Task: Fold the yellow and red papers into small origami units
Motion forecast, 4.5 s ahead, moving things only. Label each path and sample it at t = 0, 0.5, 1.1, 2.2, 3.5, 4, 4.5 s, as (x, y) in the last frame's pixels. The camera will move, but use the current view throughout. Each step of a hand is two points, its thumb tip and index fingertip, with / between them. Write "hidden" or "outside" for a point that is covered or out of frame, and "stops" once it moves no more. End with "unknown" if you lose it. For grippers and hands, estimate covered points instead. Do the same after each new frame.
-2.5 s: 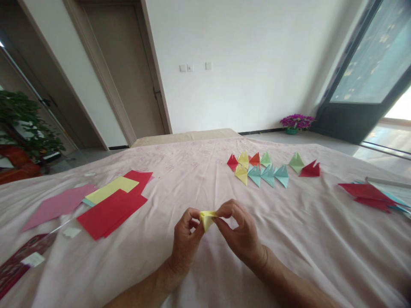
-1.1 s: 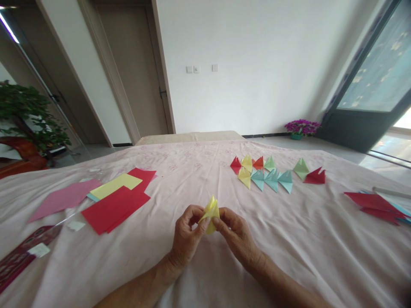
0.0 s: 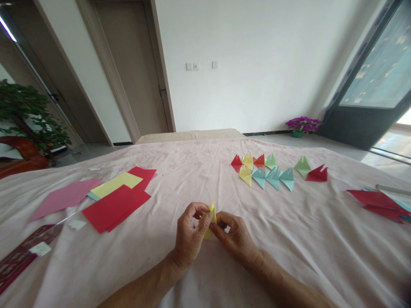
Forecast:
left hand: (210, 213)/(208, 212) (211, 217)/(208, 214) (207, 218)/(210, 217) (209, 218)/(210, 217) (208, 221)/(209, 215) stops
right hand: (210, 222)/(218, 233) (208, 223)/(212, 232) (220, 216)/(222, 213) (225, 213)/(224, 209) (218, 221)/(218, 221) (219, 222)/(219, 225) (220, 219)/(219, 221)

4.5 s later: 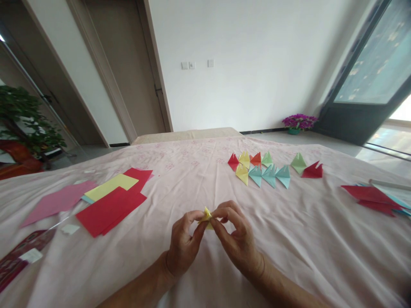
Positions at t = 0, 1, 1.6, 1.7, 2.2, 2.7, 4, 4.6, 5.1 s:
yellow folded origami paper: (207, 216) (211, 212) (214, 209) (213, 210) (212, 214) (209, 218) (201, 231) (201, 229) (201, 228)
left hand: (204, 222)/(203, 216) (208, 214)/(207, 216) (210, 216)/(207, 218) (209, 215)/(206, 219) (204, 210)/(206, 218) (204, 209)/(205, 219) (202, 214)/(204, 217) (195, 228)/(199, 227) (193, 219)/(195, 222)
right hand: (215, 219)/(213, 221) (216, 207)/(218, 211) (211, 214)/(210, 215) (211, 214)/(211, 214) (218, 205)/(218, 215) (217, 210)/(215, 213) (208, 223)/(201, 223) (209, 223)/(200, 220) (207, 221)/(205, 222)

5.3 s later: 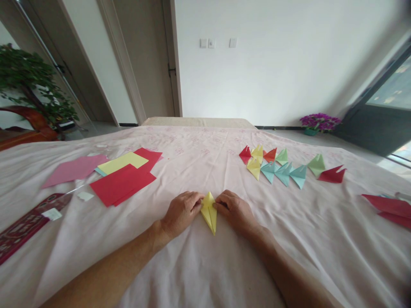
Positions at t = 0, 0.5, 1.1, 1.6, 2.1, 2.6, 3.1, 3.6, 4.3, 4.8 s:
yellow folded origami paper: (209, 212) (209, 211) (209, 211) (210, 213) (209, 216) (209, 213) (209, 215) (210, 216) (223, 211) (211, 218)
left hand: (200, 205)/(204, 202) (200, 206)/(204, 195) (203, 205)/(206, 205) (205, 207)/(214, 201) (208, 217)/(214, 198) (212, 225)/(212, 194) (207, 206)/(216, 198) (206, 211)/(211, 204) (217, 203)/(211, 203) (203, 209)/(207, 212)
right hand: (216, 204)/(216, 207) (214, 203)/(217, 205) (214, 204)/(215, 205) (212, 205)/(211, 207) (214, 210)/(212, 210) (214, 215)/(210, 207) (216, 215)/(213, 216) (225, 208)/(219, 209) (224, 209)/(220, 204) (223, 217)/(210, 217)

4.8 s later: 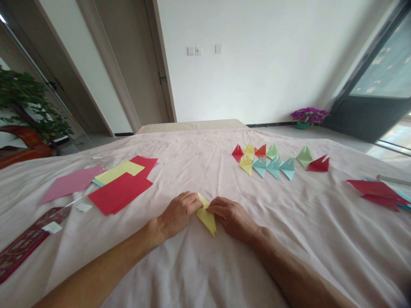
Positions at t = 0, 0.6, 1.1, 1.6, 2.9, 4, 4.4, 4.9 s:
left hand: (198, 208)/(202, 210) (203, 219)/(203, 211) (204, 226)/(203, 210) (200, 211)/(201, 213) (198, 206)/(205, 200) (206, 219)/(209, 200) (208, 228)/(209, 200) (210, 231)/(210, 199)
right hand: (217, 213)/(205, 214) (215, 213)/(204, 211) (214, 215)/(204, 210) (212, 210)/(208, 210) (209, 205)/(209, 208) (211, 221)/(208, 225) (215, 221)/(211, 227) (221, 228)/(214, 237)

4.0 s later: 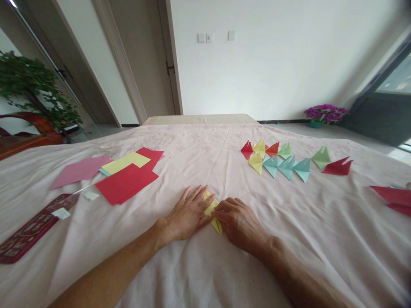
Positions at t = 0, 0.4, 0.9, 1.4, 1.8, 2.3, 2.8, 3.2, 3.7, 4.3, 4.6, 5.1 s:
left hand: (213, 218)/(216, 198) (215, 227)/(216, 198) (217, 231)/(218, 197) (216, 228)/(216, 199) (203, 209)/(199, 200) (207, 208)/(203, 208) (204, 214)/(202, 215) (207, 215)/(204, 216) (205, 212)/(201, 219) (203, 213)/(208, 217) (203, 212)/(209, 215) (208, 212)/(207, 209)
right hand: (218, 220)/(215, 224) (223, 221)/(218, 226) (229, 228)/(221, 237) (220, 212)/(219, 203) (220, 212)/(220, 203) (221, 208)/(222, 204) (225, 210)/(223, 209) (220, 211)/(223, 209) (213, 210)/(220, 211) (215, 209)/(218, 210) stops

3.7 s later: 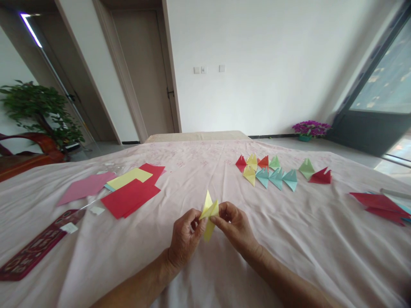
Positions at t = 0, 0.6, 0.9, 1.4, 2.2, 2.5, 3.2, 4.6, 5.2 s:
yellow folded origami paper: (209, 213) (211, 214) (211, 215) (210, 215) (209, 211) (209, 214) (209, 217) (213, 230) (212, 229)
left hand: (204, 218)/(202, 225) (203, 219)/(207, 223) (203, 217)/(208, 222) (207, 218)/(207, 216) (203, 217)/(201, 217) (207, 219)/(206, 218) (203, 215)/(203, 218) (211, 219)/(213, 225) (213, 219)/(209, 227)
right hand: (212, 216)/(218, 218) (213, 215)/(216, 217) (213, 214)/(215, 216) (211, 214)/(213, 216) (208, 223)/(208, 218) (211, 219)/(211, 219) (212, 218)/(214, 223) (216, 212)/(221, 221) (214, 214)/(218, 219)

